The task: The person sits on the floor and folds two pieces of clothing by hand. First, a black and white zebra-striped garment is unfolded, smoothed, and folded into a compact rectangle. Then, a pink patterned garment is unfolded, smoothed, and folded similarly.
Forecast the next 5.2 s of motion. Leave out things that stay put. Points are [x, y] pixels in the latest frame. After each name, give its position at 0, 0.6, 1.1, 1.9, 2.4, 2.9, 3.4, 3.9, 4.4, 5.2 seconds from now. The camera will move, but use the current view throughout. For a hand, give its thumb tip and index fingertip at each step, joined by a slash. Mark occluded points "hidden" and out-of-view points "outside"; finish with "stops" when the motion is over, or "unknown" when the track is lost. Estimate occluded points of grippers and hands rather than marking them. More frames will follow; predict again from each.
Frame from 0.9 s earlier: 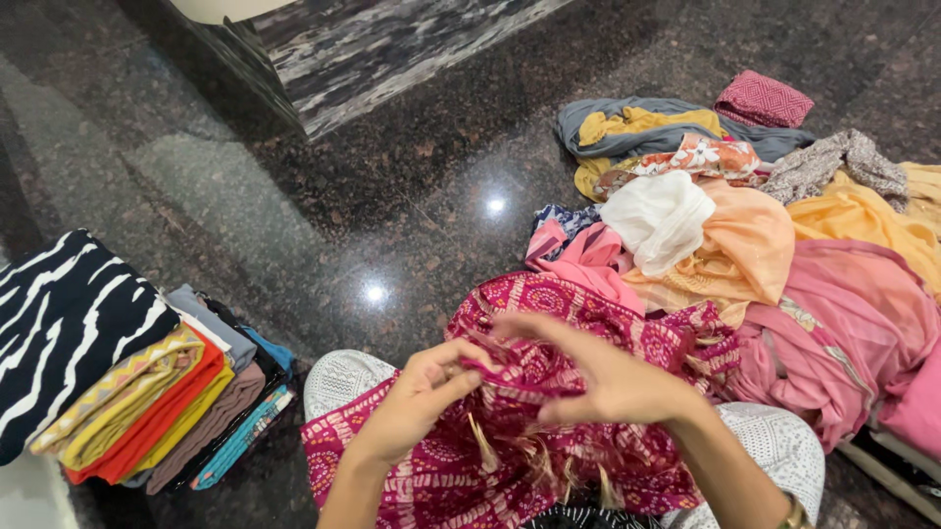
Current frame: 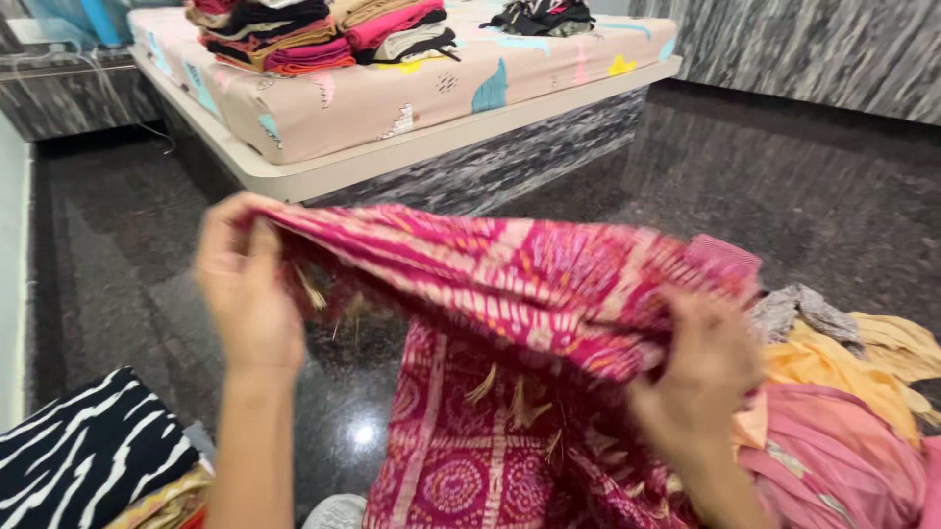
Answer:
magenta patterned scarf with gold tassels: [515, 353] [531, 471] [496, 477] [523, 512] [527, 525] outside outside outside [514, 518] [516, 508]
left hand: [271, 210]/[272, 202] [498, 342]/[508, 342] [338, 337]/[335, 334] [465, 390]/[474, 385] [483, 443]/[493, 440] [495, 452]/[509, 446] [498, 456]/[512, 446] [499, 468]/[517, 459] [388, 432]/[392, 421] [355, 398]/[355, 386]
right hand: [636, 350]/[676, 288] [549, 429]/[557, 403] [618, 423]/[620, 395] [574, 500]/[584, 493] [580, 458]/[575, 445] [508, 496]/[523, 474] [554, 460]/[536, 454] [555, 483]/[548, 462] [675, 465]/[675, 439] [749, 486]/[740, 464]

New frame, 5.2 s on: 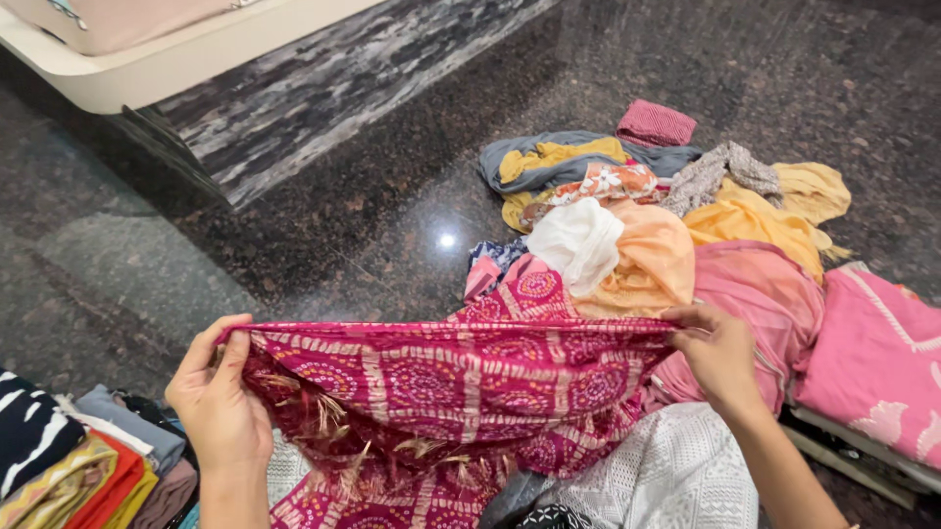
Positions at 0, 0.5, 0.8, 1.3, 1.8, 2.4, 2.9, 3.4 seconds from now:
magenta patterned scarf with gold tassels: [448, 404] [456, 400] [432, 323] outside outside outside outside outside
left hand: [240, 331]/[237, 317] [235, 335]/[231, 322] [189, 245]/[187, 230] outside outside outside outside outside
right hand: [671, 338]/[664, 320] [729, 328]/[724, 309] [692, 241]/[691, 221] unknown

